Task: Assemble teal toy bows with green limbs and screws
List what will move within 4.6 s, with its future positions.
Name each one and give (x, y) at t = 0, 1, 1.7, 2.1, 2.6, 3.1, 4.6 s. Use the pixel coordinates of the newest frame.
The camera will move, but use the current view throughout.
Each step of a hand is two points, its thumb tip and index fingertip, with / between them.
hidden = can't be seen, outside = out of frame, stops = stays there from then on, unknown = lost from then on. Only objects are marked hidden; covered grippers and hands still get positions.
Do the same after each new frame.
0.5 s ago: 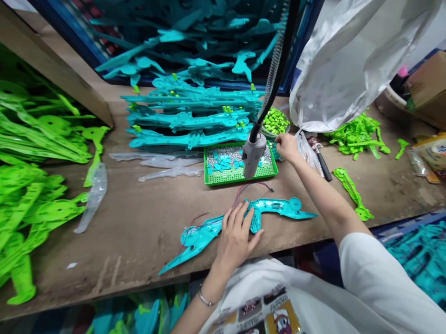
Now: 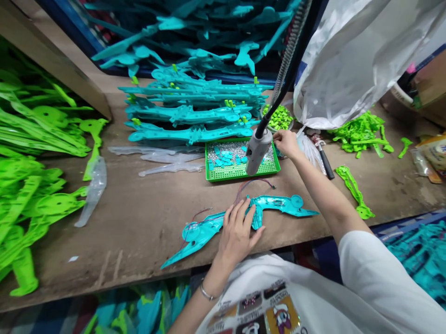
teal toy bow half: (255, 210) (255, 210) (251, 212) (244, 210) (245, 211) (240, 206) (242, 215)
left hand: (261, 225)/(257, 205) (261, 226)/(255, 203) (256, 228)/(253, 200) (249, 226)/(251, 196) (248, 226)/(253, 197) (242, 221)/(246, 192) (247, 229)/(243, 204)
right hand: (279, 142)/(272, 138) (285, 147)/(280, 145) (284, 204)/(279, 203) (278, 211)/(272, 210) (282, 212)/(272, 213) (280, 210)/(266, 201) (286, 169)/(281, 168)

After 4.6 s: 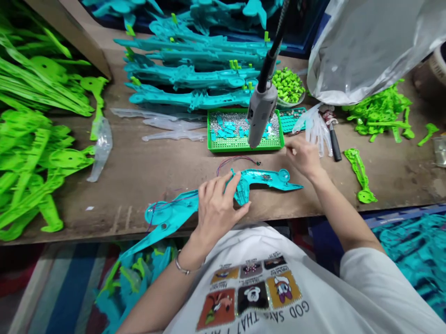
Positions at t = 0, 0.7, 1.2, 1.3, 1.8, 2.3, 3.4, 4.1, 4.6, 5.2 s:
teal toy bow half: (240, 186) (247, 191) (249, 190) (249, 190) (249, 191) (246, 183) (245, 192) stops
left hand: (245, 198)/(242, 173) (250, 207)/(247, 181) (252, 205)/(249, 181) (252, 206)/(250, 181) (253, 204)/(248, 182) (256, 176)/(240, 179) (256, 198)/(240, 194) (253, 213)/(244, 184) (251, 210)/(244, 186) (252, 209)/(243, 185)
right hand: (290, 146)/(285, 145) (273, 181)/(268, 182) (275, 180)/(271, 180) (276, 180)/(272, 180) (290, 171)/(287, 167) (302, 159)/(297, 159) (295, 179)/(300, 185) (278, 191)/(273, 190) (274, 194)/(270, 191) (282, 186)/(278, 183)

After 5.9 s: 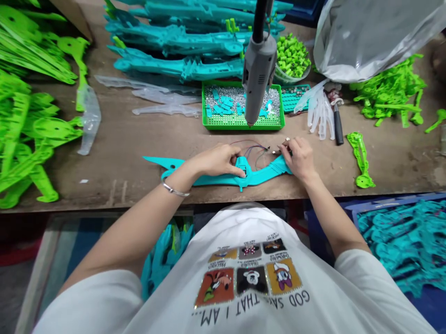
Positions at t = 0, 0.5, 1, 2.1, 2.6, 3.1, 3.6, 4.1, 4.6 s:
left hand: (246, 176)/(239, 165) (237, 185)/(238, 179) (239, 187)/(234, 161) (233, 181)/(241, 164) (237, 183)/(247, 165) (239, 184)/(248, 166) (231, 188)/(239, 173) (232, 187)/(240, 172) (233, 186)/(242, 170)
right hand: (280, 147)/(282, 150) (292, 151)/(285, 148) (292, 147)/(285, 145) (273, 158)/(269, 155) (277, 158)/(273, 157) (276, 161)/(268, 158) (280, 154)/(273, 150) (276, 156)/(273, 155) (271, 164)/(273, 164)

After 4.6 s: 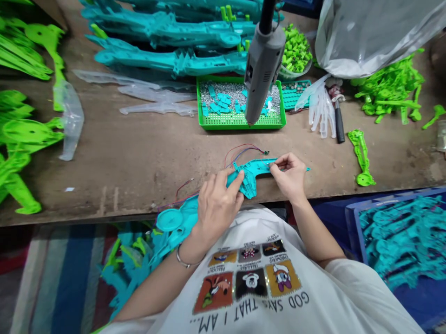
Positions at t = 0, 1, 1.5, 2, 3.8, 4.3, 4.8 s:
teal toy bow half: (247, 177) (237, 174) (237, 175) (203, 186) (219, 184) (229, 176) (215, 186)
thin wire harness with LEDs: (231, 151) (232, 140) (254, 171) (224, 171) (218, 162) (329, 153) (233, 162)
left hand: (235, 189)/(243, 172) (242, 179)/(240, 156) (259, 167)/(261, 167) (192, 183)/(194, 167) (227, 169)/(210, 149) (187, 176)/(183, 175) (168, 189)/(169, 190)
right hand: (273, 164)/(275, 164) (266, 153)/(263, 150) (266, 176)/(269, 159) (289, 179)/(288, 171) (348, 98)/(331, 81) (393, 149)/(394, 140) (304, 155)/(308, 150)

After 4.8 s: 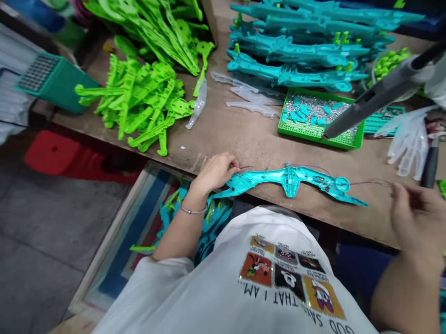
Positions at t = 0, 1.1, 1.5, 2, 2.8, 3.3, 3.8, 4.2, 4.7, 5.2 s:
thin wire harness with LEDs: (314, 168) (279, 152) (308, 171) (320, 134) (339, 183) (313, 181) (313, 181) (316, 182) (312, 184) (306, 187)
left hand: (237, 169)/(237, 170) (277, 150)/(272, 149) (310, 174)/(307, 170) (280, 186)/(279, 162) (274, 176)/(282, 164) (275, 177)/(281, 164) (282, 185)/(271, 177) (296, 181)/(285, 181) (296, 186)/(286, 185) (288, 186)/(287, 184)
right hand: (375, 185)/(381, 181) (280, 168)/(277, 161) (301, 177)/(311, 140) (326, 128)/(323, 123) (319, 186)/(311, 186) (308, 181)/(302, 180) (305, 180)/(301, 180) (307, 182)/(303, 182) (309, 183)/(301, 182) (305, 187)/(299, 187)

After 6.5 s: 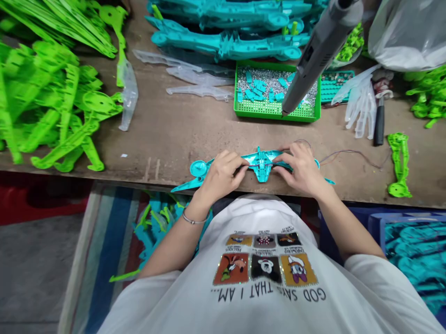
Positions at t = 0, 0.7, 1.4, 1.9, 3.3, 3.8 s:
thin wire harness with LEDs: (272, 163) (268, 162) (260, 168) (260, 168) (254, 153) (269, 154)
left hand: (246, 166)/(248, 168) (247, 166)/(248, 166) (243, 173)/(243, 173) (243, 174)/(243, 173) (218, 165)/(216, 162) (201, 159)/(198, 158)
right hand: (278, 167)/(275, 163) (270, 162)/(269, 164) (270, 167)/(267, 158) (270, 167)/(268, 158) (271, 154)/(272, 155) (310, 160)/(304, 158)

